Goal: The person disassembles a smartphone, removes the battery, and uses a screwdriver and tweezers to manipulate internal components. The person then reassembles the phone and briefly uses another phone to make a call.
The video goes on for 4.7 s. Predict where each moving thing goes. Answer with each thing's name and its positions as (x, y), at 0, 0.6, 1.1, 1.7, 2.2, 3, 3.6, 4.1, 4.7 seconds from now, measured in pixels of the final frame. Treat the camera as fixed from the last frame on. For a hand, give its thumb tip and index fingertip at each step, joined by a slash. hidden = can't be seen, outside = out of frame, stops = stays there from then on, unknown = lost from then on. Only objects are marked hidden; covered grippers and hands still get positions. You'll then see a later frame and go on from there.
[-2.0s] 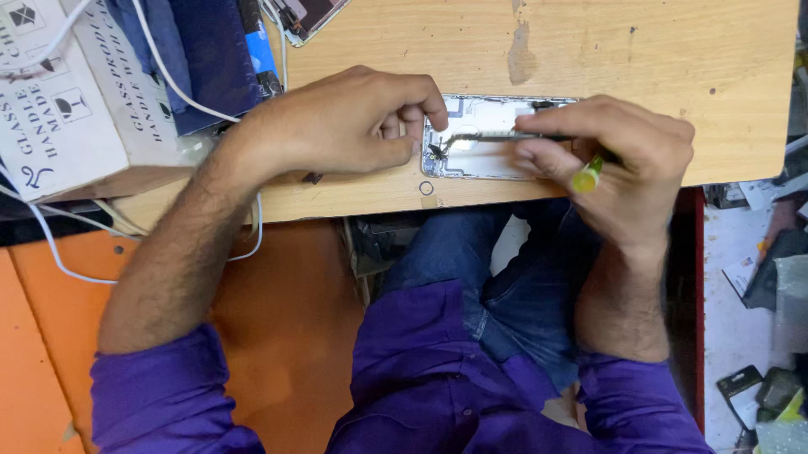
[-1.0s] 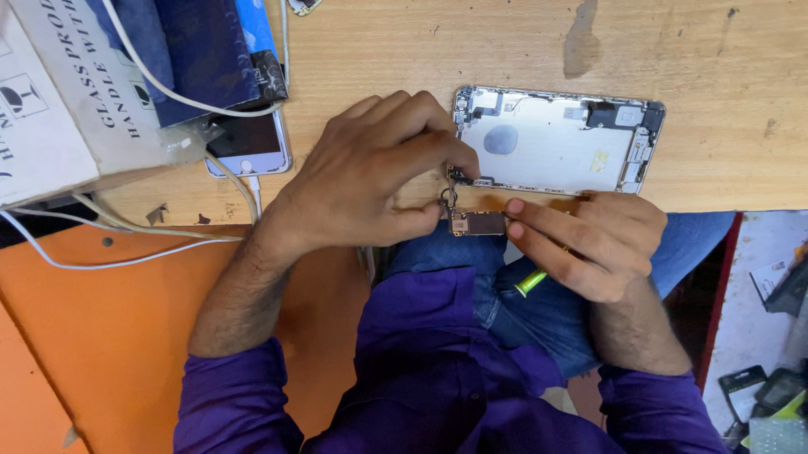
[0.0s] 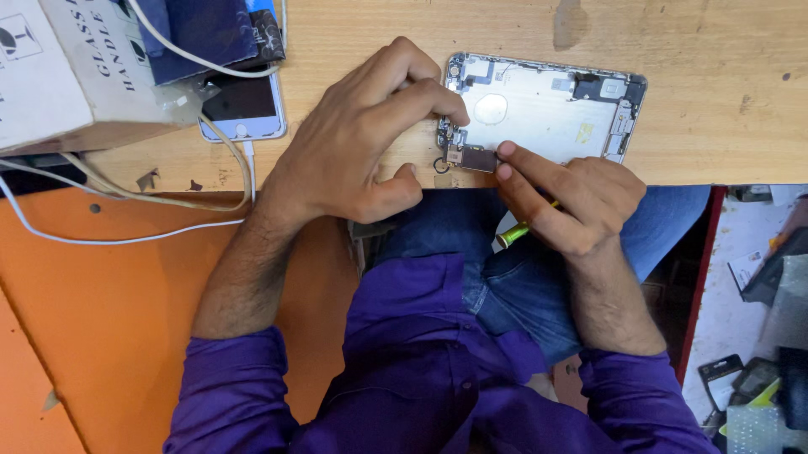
phone logic board: (492, 161) (498, 157) (499, 158) (502, 162) (503, 164) (504, 176) (504, 170) (503, 163) (503, 161)
left hand: (404, 179)/(441, 123) (420, 154)/(442, 131) (434, 156)/(446, 128) (437, 156)/(444, 133) (441, 155)/(448, 139) (436, 158)/(448, 134) (418, 154)/(446, 128) (430, 160)/(444, 141) (448, 169)/(451, 138)
right hand: (499, 157)/(504, 169) (505, 158)/(512, 160) (508, 161)/(518, 160) (507, 165)/(518, 173) (508, 165)/(516, 172) (510, 165)/(519, 176) (507, 159)/(520, 170) (503, 167)/(508, 159) (499, 159)/(510, 159)

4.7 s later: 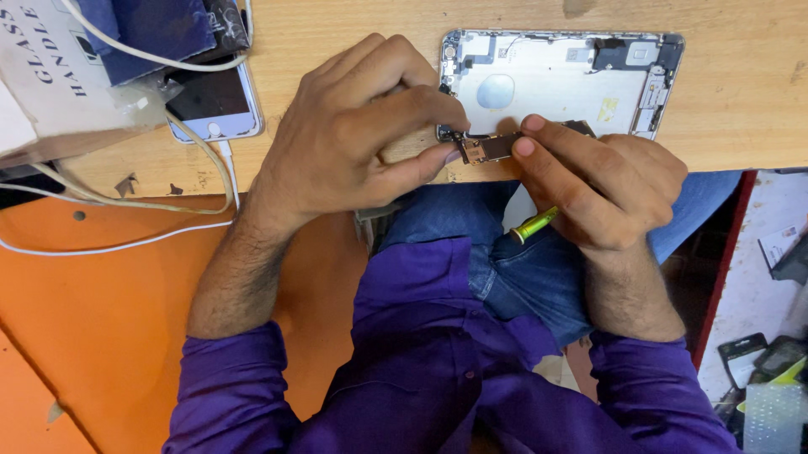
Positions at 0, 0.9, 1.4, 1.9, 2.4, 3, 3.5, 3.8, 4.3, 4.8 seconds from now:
phone logic board: (510, 145) (507, 136) (508, 134) (508, 132) (510, 133) (509, 131) (516, 123) (513, 95) (508, 95) (513, 87)
green precision screwdriver: (539, 222) (532, 217) (530, 215) (531, 213) (531, 216) (531, 216) (552, 203) (572, 163) (573, 153) (573, 138)
left hand: (447, 155)/(450, 121) (445, 152)/(457, 120) (452, 148)/(455, 118) (459, 141)/(455, 120) (433, 131)/(453, 116) (438, 125)/(459, 106) (447, 128)/(459, 61) (439, 90)/(440, 68) (426, 113)/(433, 74) (432, 104)/(422, 91)
right hand: (506, 141)/(518, 142) (504, 132)/(518, 132) (502, 131)/(517, 127) (503, 126)/(515, 126) (503, 122)/(511, 131) (512, 126)/(519, 135) (520, 112)/(536, 106) (531, 103)/(555, 92) (526, 96)/(551, 81) (531, 89)/(557, 70)

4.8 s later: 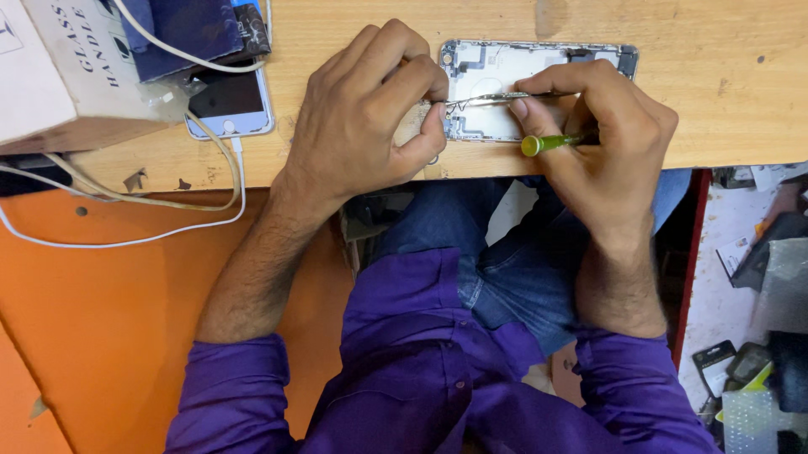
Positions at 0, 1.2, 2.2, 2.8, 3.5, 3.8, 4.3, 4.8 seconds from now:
silver phone rear housing: (538, 93) (527, 97) (524, 98) (522, 93) (520, 94) (517, 95) (520, 93) (536, 92)
phone logic board: (501, 97) (492, 64) (500, 56) (495, 47) (496, 46) (494, 48) (499, 49) (524, 52)
green precision screwdriver: (554, 141) (526, 70) (522, 78) (521, 73) (519, 70) (507, 81) (521, 82) (625, 118)
left hand: (430, 112)/(422, 99) (430, 102)/(423, 70) (460, 130)/(442, 67) (461, 135)/(444, 31) (462, 138)/(443, 26) (469, 138)/(459, 52) (461, 137)/(456, 65) (471, 133)/(461, 68)
right hand: (517, 100)/(538, 82) (516, 84)/(513, 50) (530, 81)/(522, 60) (538, 79)/(517, 52) (537, 79)/(512, 55) (528, 80)/(508, 59) (541, 85)/(526, 62) (586, 81)/(604, 61)

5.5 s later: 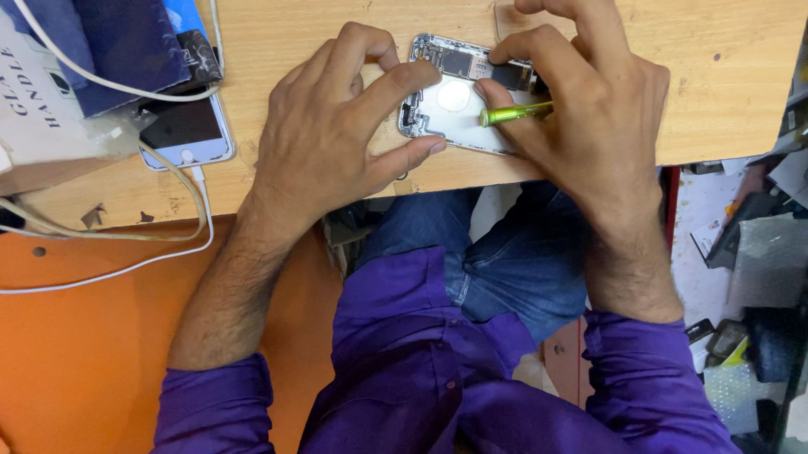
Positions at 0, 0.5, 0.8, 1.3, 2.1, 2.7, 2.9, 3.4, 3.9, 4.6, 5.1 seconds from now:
phone logic board: (478, 67) (484, 63) (487, 66) (492, 55) (495, 58) (492, 62) (492, 67) (486, 64) (490, 57) (487, 67) (482, 62)
green precision screwdriver: (519, 112) (508, 126) (593, 107) (575, 109) (578, 109) (707, 56) outside outside (631, 6) hidden hidden
left hand: (433, 143)/(423, 80) (433, 140)/(425, 80) (432, 143)/(424, 80) (437, 140)/(430, 67) (463, 88)/(457, 33) (464, 88)/(456, 37) (464, 89)/(450, 45) (467, 90)/(449, 39) (464, 87)/(471, 24) (463, 77)/(456, 39) (460, 69)/(453, 31)
right hand: (487, 93)/(513, 67) (496, 83)/(510, 80) (562, 79)/(568, 58) (533, 86)/(550, 59) (528, 80)/(560, 51) (704, 57)/(685, 31) outside (561, 18)/outside (577, 23)/outside unknown

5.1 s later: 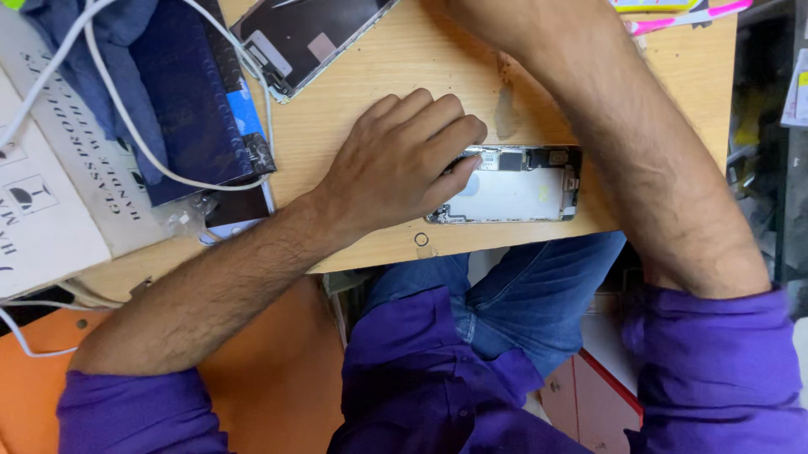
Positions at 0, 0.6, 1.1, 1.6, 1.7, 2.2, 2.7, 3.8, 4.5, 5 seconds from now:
metal tweezers: hidden hidden (759, 165) (661, 135) (615, 124) (594, 133) (588, 139) (583, 149) stops
left hand: (472, 164)/(468, 139) (470, 169)/(468, 142) (468, 165)/(467, 147) (473, 168)/(477, 150) (472, 176)/(478, 151) (470, 182)/(473, 152) (470, 174)/(469, 152) (464, 170)/(466, 154) stops

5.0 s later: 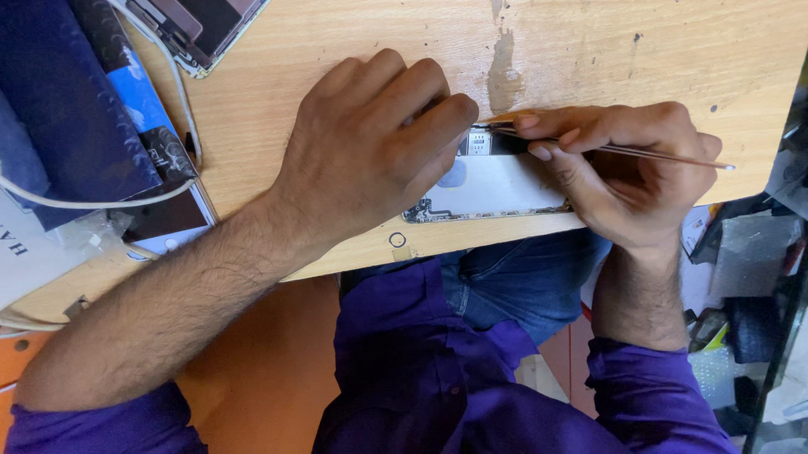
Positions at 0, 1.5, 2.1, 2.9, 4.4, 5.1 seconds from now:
metal tweezers: (611, 148) (705, 72) (599, 107) (588, 120) (604, 122) (583, 130)
left hand: (450, 136)/(453, 119) (443, 134)/(432, 129) (446, 134)/(442, 115) (446, 135)/(442, 118) (434, 149)/(425, 139) (431, 138)/(422, 129)
right hand: (541, 129)/(574, 117) (682, 81)/(628, 55) (496, 106)/(523, 87) (488, 115)/(515, 91) (500, 116)/(524, 101) (490, 122)/(526, 112)

